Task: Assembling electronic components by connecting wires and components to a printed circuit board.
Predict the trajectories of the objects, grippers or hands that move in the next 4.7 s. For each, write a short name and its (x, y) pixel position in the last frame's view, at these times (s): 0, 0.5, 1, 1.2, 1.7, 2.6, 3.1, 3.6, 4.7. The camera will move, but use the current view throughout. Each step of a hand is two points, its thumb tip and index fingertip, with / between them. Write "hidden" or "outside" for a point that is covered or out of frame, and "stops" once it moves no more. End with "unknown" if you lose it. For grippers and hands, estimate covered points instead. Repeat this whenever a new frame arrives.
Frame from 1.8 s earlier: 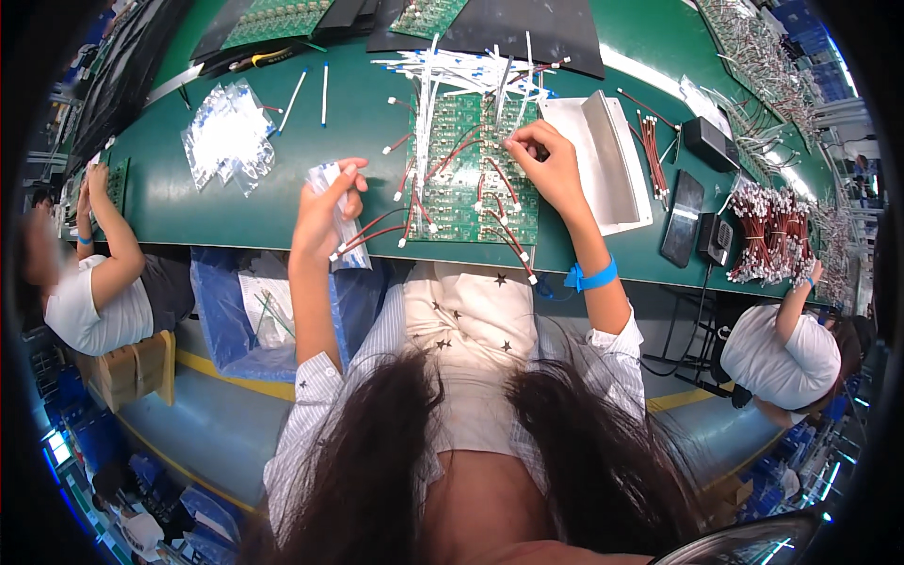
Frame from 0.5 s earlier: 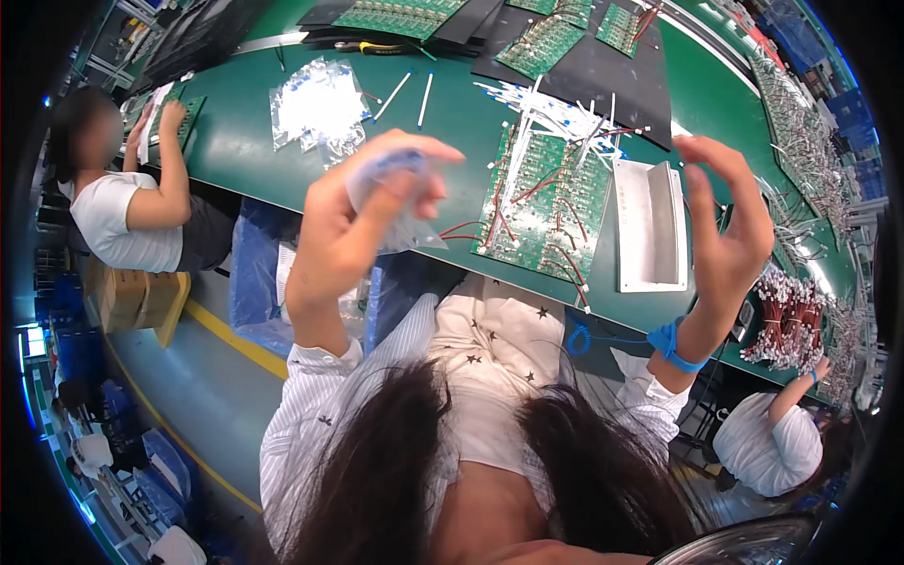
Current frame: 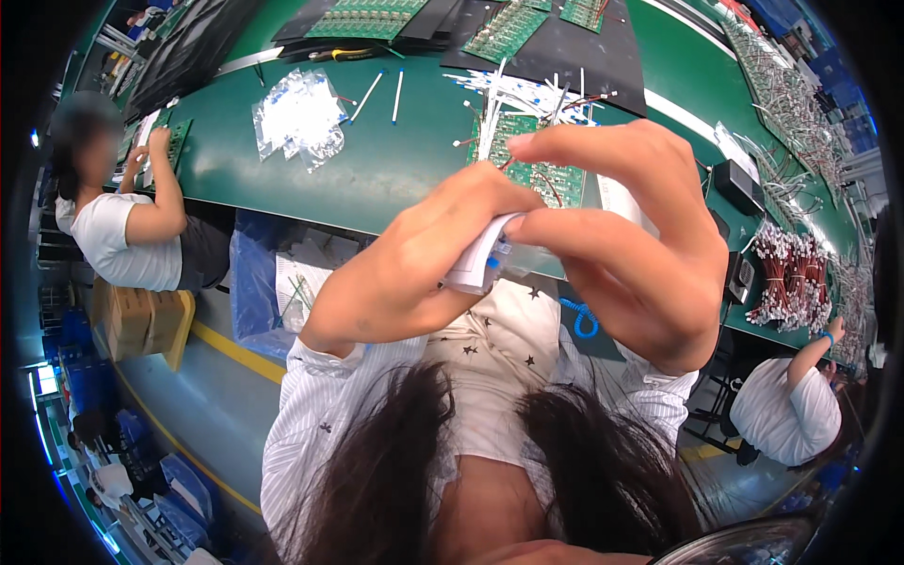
clear plastic bag of white ribbon cables: (483, 254) (505, 277) (532, 325) (538, 325) (543, 316) (507, 296) (518, 278) (514, 308) (359, 246)
white ribbon cable with blue tips: hidden hidden hidden hidden hidden (626, 273) (520, 245) (564, 334) (641, 151)
left hand: (493, 266)/(533, 213) (504, 303)/(556, 208) (537, 346)/(576, 279) (548, 356)/(570, 289) (560, 348)/(577, 285) (546, 287)/(551, 275) (560, 252)/(563, 255) (546, 339)/(548, 326) (369, 270)/(383, 247)
right hand: (558, 253)/(542, 215) (569, 275)/(572, 235) (573, 322)/(580, 303) (566, 325)/(568, 308) (570, 317)/(573, 294) (665, 272)/(666, 266) (596, 287)/(589, 280) (565, 348)/(555, 333) (605, 206)/(601, 199)

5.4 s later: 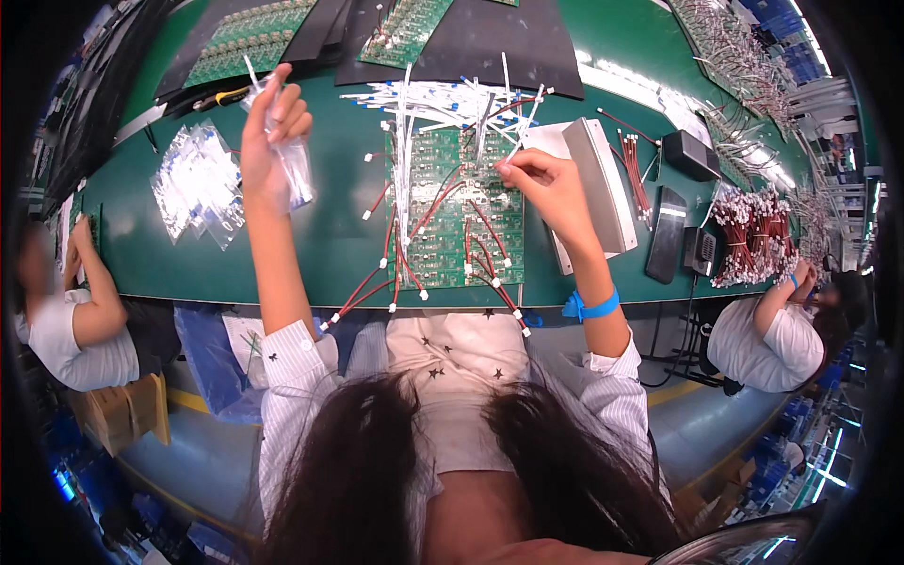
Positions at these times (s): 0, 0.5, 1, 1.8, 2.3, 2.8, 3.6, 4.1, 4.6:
clear plastic bag of white ribbon cables: (285, 148) (347, 168) (345, 172) (343, 172) (344, 170) (344, 168) (354, 174) stops
white ribbon cable with blue tips: (528, 124) (508, 146) (505, 151) (486, 229) (505, 163) (487, 224) (515, 225) stops
left hand: (273, 84)/(293, 67) (366, 110)/(382, 110) (363, 109)/(377, 106) (361, 110)/(374, 106) (362, 108)/(378, 106) (363, 110)/(378, 107) stops
right hand: (504, 171)/(501, 168) (490, 188)/(488, 185) (489, 190)/(490, 187) (490, 198)/(490, 194) (488, 192)/(491, 187) (491, 204)/(488, 191) (499, 206)/(495, 194) stops

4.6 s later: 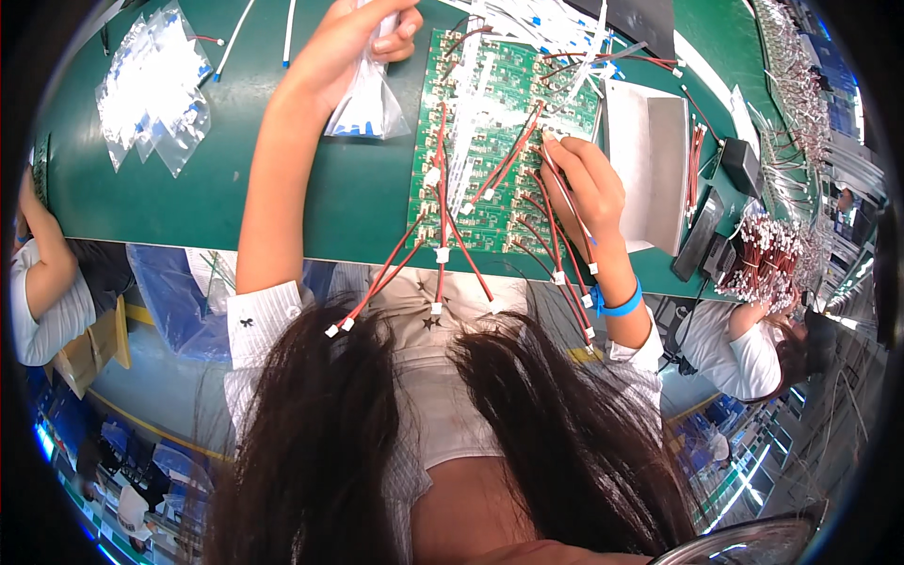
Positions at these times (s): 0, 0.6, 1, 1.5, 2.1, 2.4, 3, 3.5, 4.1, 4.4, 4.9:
clear plastic bag of white ribbon cables: (367, 82) (370, 82) (369, 83) (365, 91) (371, 73) (369, 72) (363, 64) (496, 181) (651, 251) (635, 267) (617, 258)
white ribbon cable with blue tips: (568, 194) (599, 184) (579, 194) (569, 198) (549, 179) (567, 178) (566, 91) hidden hidden hidden hidden
white ribbon cable with blue tips: hidden hidden hidden hidden hidden hidden hidden hidden (744, 274) (726, 308) (719, 279)
left hand: outside outside outside outside outside outside outside (578, 209)/(578, 163) (630, 239)/(740, 226) (597, 239)/(724, 236) (594, 217)/(714, 213)
right hand: (550, 158)/(553, 141) (555, 154)/(560, 140) (558, 160)/(555, 133) (558, 162)/(552, 131) (557, 152)/(555, 129) (553, 142)/(553, 134) (553, 135)/(556, 132) (718, 260)/(766, 167) (814, 326)/(784, 278) (782, 359)/(758, 339) (722, 340)/(751, 344)

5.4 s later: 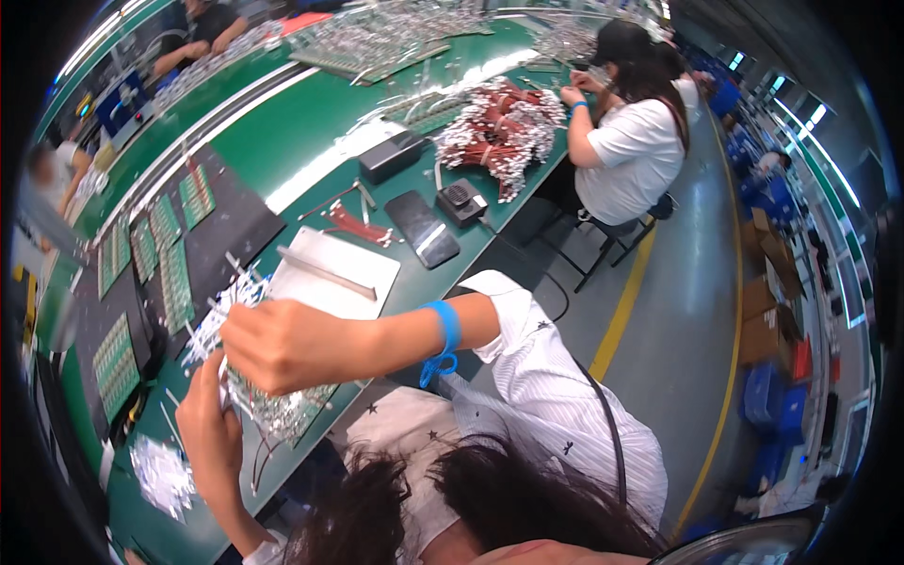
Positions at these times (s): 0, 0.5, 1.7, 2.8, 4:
clear plastic bag of white ribbon cables: (226, 384) (178, 407) (222, 396) stops
white ribbon cable with blue tips: (252, 276) (269, 214) (280, 300) (292, 312) (295, 320)
left hand: (214, 406)/(216, 349) (179, 381)/(184, 371) (183, 362)/(196, 350) stops
right hand: (266, 353)/(260, 341) (275, 262)/(273, 266) (300, 330)/(298, 327) (310, 346)/(303, 342) (312, 348)/(302, 343)

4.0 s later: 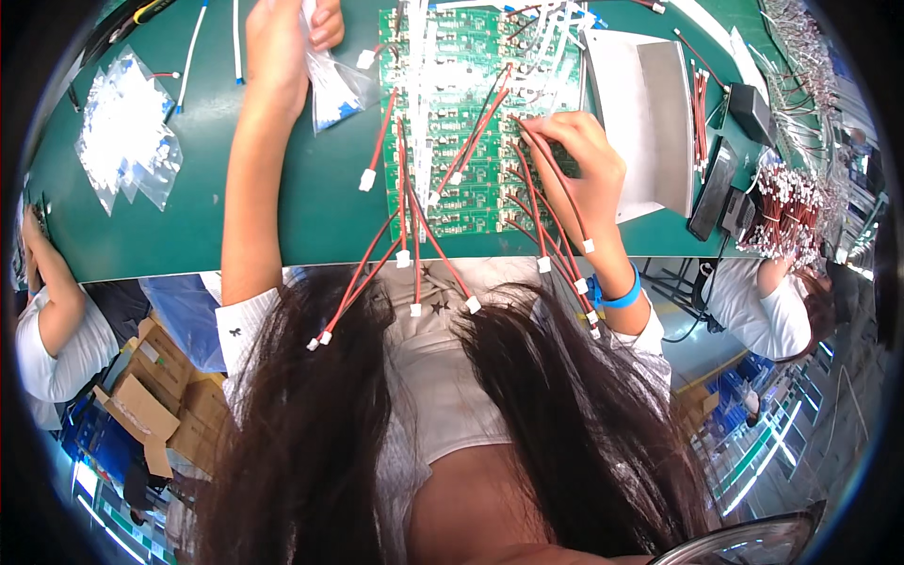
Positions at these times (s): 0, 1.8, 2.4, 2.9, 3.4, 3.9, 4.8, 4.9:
clear plastic bag of white ribbon cables: (328, 73) (328, 62) (330, 62) (332, 62) (327, 53) (349, 66) stops
white ribbon cable with blue tips: (559, 93) (555, 183) (554, 193) (545, 179) (537, 169) (560, 163) (557, 170) (549, 165)
right hand: (534, 140)/(538, 126) (540, 143)/(544, 129) (543, 156)/(531, 119) (537, 151)/(530, 116) (531, 123)/(548, 100) (541, 118)/(573, 124) (531, 121)/(556, 116) (529, 123)/(549, 106)

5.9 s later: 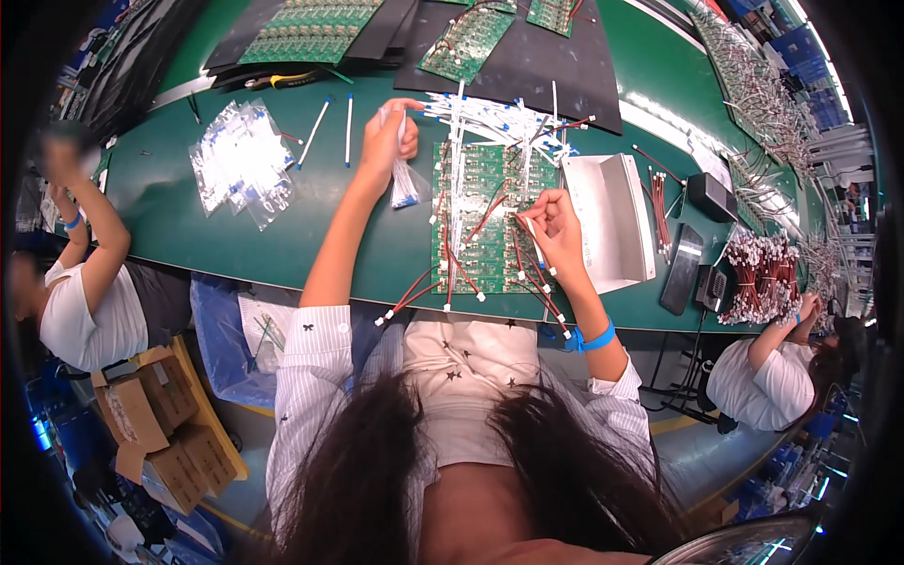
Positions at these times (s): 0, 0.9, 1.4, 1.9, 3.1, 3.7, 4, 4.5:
clear plastic bag of white ribbon cables: (403, 167) (433, 339) (496, 361) (547, 373) (542, 367) (536, 355) (534, 366) (531, 378)
left hand: (402, 101)/(422, 106) (451, 314)/(446, 192) (518, 340)/(543, 287) (513, 383)/(574, 315) (522, 365)/(573, 325) (513, 361)/(556, 324) (512, 374)/(549, 340) (515, 383)/(554, 346)
right hand: (522, 219)/(537, 203) (381, 423)/(375, 327) (534, 388)/(534, 364) (590, 372)/(598, 371) (570, 365)/(585, 353) (552, 354)/(566, 340) (554, 368)/(567, 356) (556, 382)/(557, 369)

